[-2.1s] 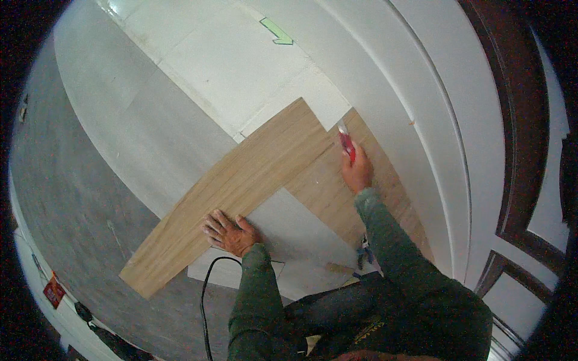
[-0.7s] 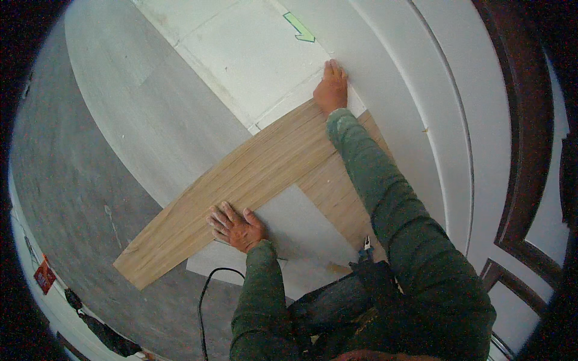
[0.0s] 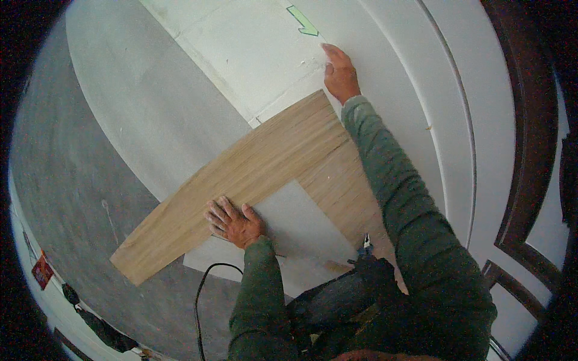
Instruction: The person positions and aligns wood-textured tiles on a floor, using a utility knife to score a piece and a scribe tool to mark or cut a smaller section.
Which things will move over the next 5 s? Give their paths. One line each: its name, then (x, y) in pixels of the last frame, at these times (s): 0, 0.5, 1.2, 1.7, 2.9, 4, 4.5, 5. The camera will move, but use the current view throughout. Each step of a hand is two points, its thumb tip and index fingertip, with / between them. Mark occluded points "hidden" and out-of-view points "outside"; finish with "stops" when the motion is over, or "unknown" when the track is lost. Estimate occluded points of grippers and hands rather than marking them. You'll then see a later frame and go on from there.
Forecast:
long wood-textured plank: (229, 185) (229, 185) (229, 185) (229, 185) (261, 182) (282, 154) (292, 153) (293, 153)
left hand: (243, 206)/(220, 199) (246, 203)/(224, 195) (243, 206)/(219, 199) (245, 204)/(222, 197) (239, 199)/(206, 180) (250, 186)/(230, 144) (263, 183)/(240, 140) (262, 183)/(242, 142)
right hand: (328, 66)/(323, 48) (277, 79)/(284, 63) (188, 166)/(177, 150) (215, 147)/(204, 138) (326, 186)/(329, 170) (322, 192)/(327, 174) stops

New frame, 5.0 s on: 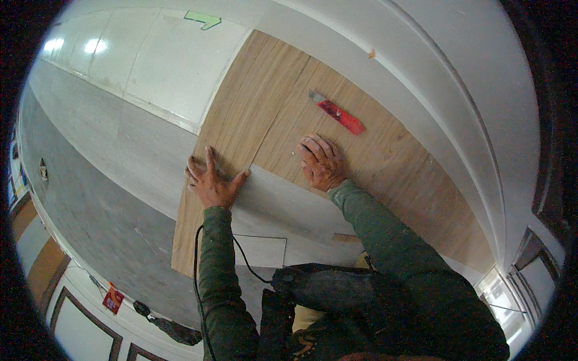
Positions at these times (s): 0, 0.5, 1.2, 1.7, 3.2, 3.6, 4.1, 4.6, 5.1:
long wood-textured plank: (221, 153) (223, 154) (224, 153) (229, 143) (229, 151) (231, 151) (232, 150) (236, 149) (237, 143)
left hand: (244, 175)/(210, 147) (248, 171)/(212, 145) (248, 172)/(214, 139) (250, 172)/(220, 138) (245, 176)/(216, 143) (246, 176)/(218, 142) stops
right hand: (305, 164)/(301, 147) (309, 163)/(304, 146) (311, 161)/(307, 142) (286, 128)/(280, 104) (282, 137)/(275, 115) (283, 137)/(277, 113) (283, 137)/(277, 111) (286, 135)/(280, 111) (287, 129)/(278, 108)

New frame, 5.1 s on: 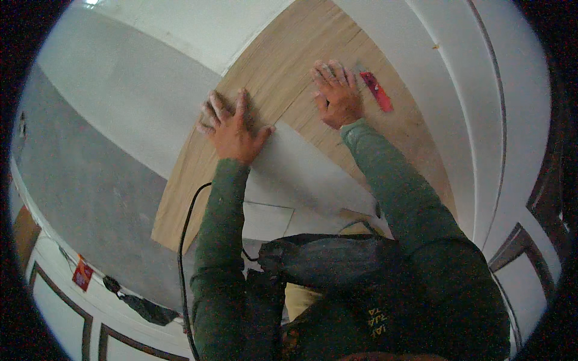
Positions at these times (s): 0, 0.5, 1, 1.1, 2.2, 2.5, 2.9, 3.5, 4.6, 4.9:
long wood-textured plank: (247, 101) (218, 116) (218, 116) (218, 116) (218, 116) (218, 116) (218, 116) (219, 116) (222, 114) (245, 106)
grey rectangular tile offcut: (256, 219) (256, 219) (248, 210) (245, 215) (267, 218) (218, 181) (218, 159) stops
left hand: (266, 129)/(242, 89) (226, 209)/(208, 236) (255, 191)/(226, 217) (242, 197)/(217, 224) (257, 223)/(253, 216) (205, 195)/(203, 191) (202, 174)/(195, 174) (275, 71)/(235, 49) (284, 61)/(252, 33) (265, 121)/(233, 76)
right hand: (318, 93)/(314, 69) (318, 99)/(318, 75) (319, 211)/(314, 196) (303, 212)/(299, 194) (304, 206)/(306, 202) (298, 100)/(299, 77) (296, 82)/(296, 61) (295, 86)/(295, 63) (303, 85)/(298, 68) (308, 78)/(304, 59)

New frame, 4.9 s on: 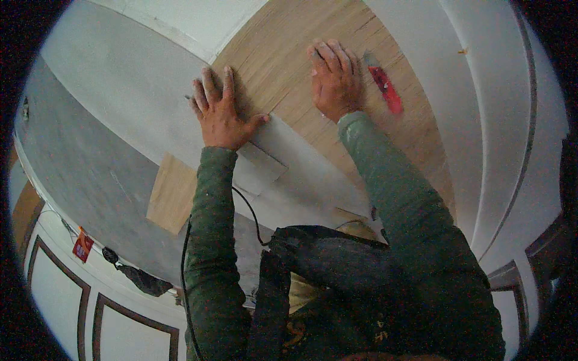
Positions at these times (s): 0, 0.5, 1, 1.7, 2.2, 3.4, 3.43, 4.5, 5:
long wood-textured plank: (246, 95) (248, 88) (232, 109) (232, 114) (230, 114) (229, 111) (228, 111) (235, 110) (228, 109)
grey rectangular tile offcut: (238, 161) (238, 161) (221, 147) (222, 141) stops
left hand: (263, 116)/(229, 66) (264, 116)/(229, 71) (207, 129)/(172, 153) (169, 195)/(167, 198) (152, 204)/(167, 196) (148, 211)/(159, 210) (148, 212)/(158, 210) (150, 209)/(157, 207) (147, 215)/(148, 210)

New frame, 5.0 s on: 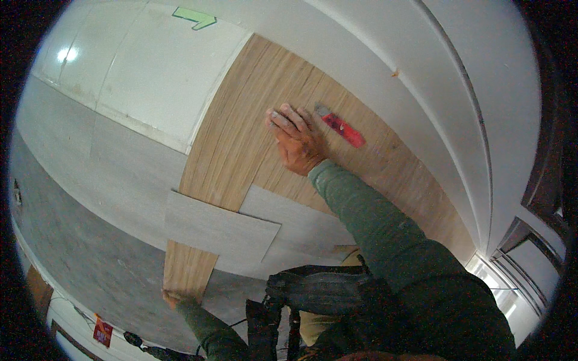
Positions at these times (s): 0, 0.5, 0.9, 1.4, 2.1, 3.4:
long wood-textured plank: (216, 183) (225, 179) (222, 178) (214, 174) (231, 172) (211, 184)
left hand: (165, 292)/(164, 286) (170, 281)/(173, 281) (145, 216)/(131, 218) (266, 101)/(225, 77) (213, 161)/(171, 167) (180, 289)/(171, 284)

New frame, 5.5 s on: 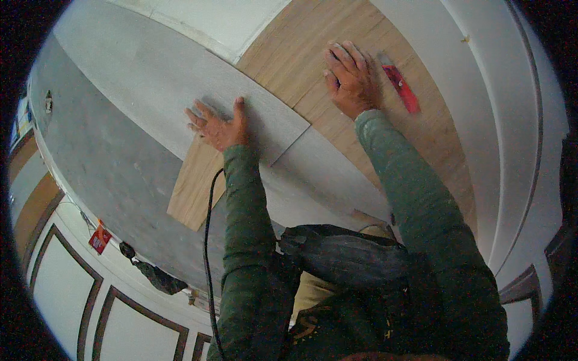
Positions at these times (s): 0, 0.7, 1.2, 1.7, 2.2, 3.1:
grey rectangular tile offcut: (253, 117) (258, 114) (260, 113) (259, 110) (258, 113) (264, 114)
left hand: (242, 98)/(194, 99) (245, 99)/(193, 106) (238, 104)/(192, 107) (225, 89)/(186, 101) (234, 67)/(190, 70) (217, 62)/(188, 61)
right hand: (330, 72)/(330, 53) (311, 132)/(317, 124) (305, 133)/(320, 125) stops

